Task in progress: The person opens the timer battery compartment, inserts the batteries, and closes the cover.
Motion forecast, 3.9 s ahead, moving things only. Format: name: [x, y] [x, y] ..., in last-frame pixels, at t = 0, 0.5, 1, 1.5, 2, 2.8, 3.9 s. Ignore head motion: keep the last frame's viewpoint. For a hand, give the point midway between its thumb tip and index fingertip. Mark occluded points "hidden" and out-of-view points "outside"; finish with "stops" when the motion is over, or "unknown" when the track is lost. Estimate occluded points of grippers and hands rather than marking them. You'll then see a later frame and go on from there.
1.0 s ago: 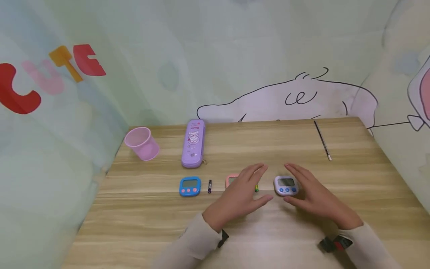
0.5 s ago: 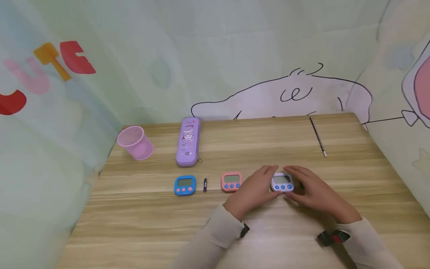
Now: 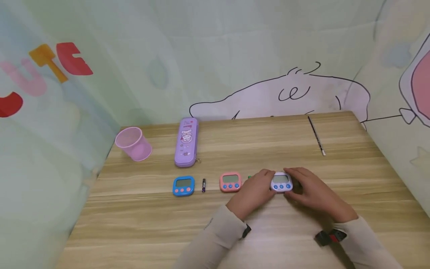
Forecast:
white digital timer: [282, 182] [282, 182] [274, 182] [256, 185] [250, 190] [245, 199] [244, 206]
left hand: [266, 180] [266, 178] [259, 180] [241, 184] [234, 187] [231, 194] [231, 205]
right hand: [276, 180] [276, 180] [270, 180] [253, 183] [247, 187] [241, 197] [242, 204]

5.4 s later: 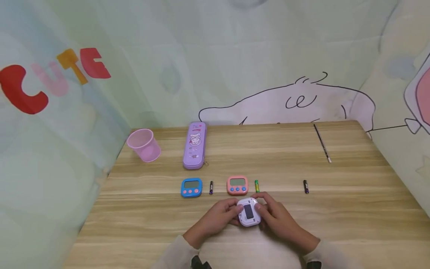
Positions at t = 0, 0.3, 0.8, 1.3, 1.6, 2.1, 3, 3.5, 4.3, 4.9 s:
white battery cover: [257, 211] [256, 210] [256, 211] [256, 211] [256, 211] [255, 212] [260, 209] [263, 210] [266, 211] [264, 215]
right hand: [245, 200] [242, 198] [242, 200] [240, 200] [240, 200] [240, 201] [243, 200] [247, 201] [256, 200] [253, 206]

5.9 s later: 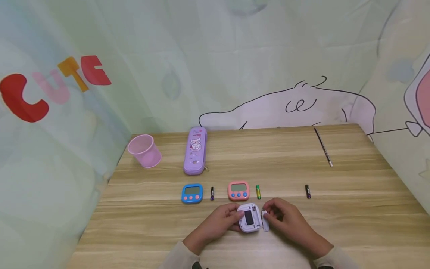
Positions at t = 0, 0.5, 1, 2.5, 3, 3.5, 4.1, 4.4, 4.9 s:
right hand: [255, 212] [255, 212] [260, 211] [296, 189] [297, 190] stops

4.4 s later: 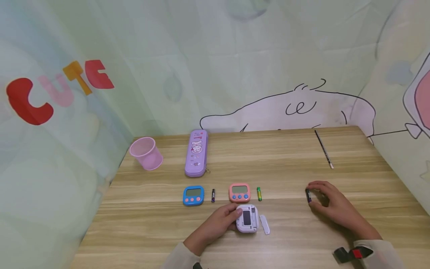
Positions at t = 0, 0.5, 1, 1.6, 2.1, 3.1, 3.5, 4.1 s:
black battery: [308, 195] [308, 195] [303, 194] [282, 202] [264, 209] [256, 219] stops
right hand: [297, 194] [297, 194] [293, 193] [274, 201] [256, 208] [247, 218] stops

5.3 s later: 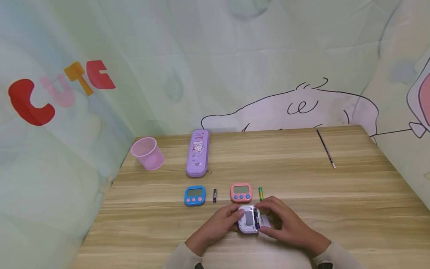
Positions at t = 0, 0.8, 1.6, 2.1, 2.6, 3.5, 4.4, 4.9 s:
right hand: [248, 216] [248, 214] [248, 215] [246, 218] [246, 218] [253, 215] [257, 223] [258, 223]

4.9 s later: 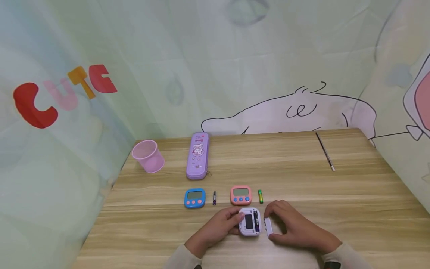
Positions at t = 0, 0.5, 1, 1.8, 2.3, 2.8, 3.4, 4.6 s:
white battery cover: [269, 227] [267, 224] [267, 220] [268, 212] [260, 217] [258, 220] stops
right hand: [257, 225] [257, 221] [258, 215] [259, 207] [252, 211] [249, 212] stops

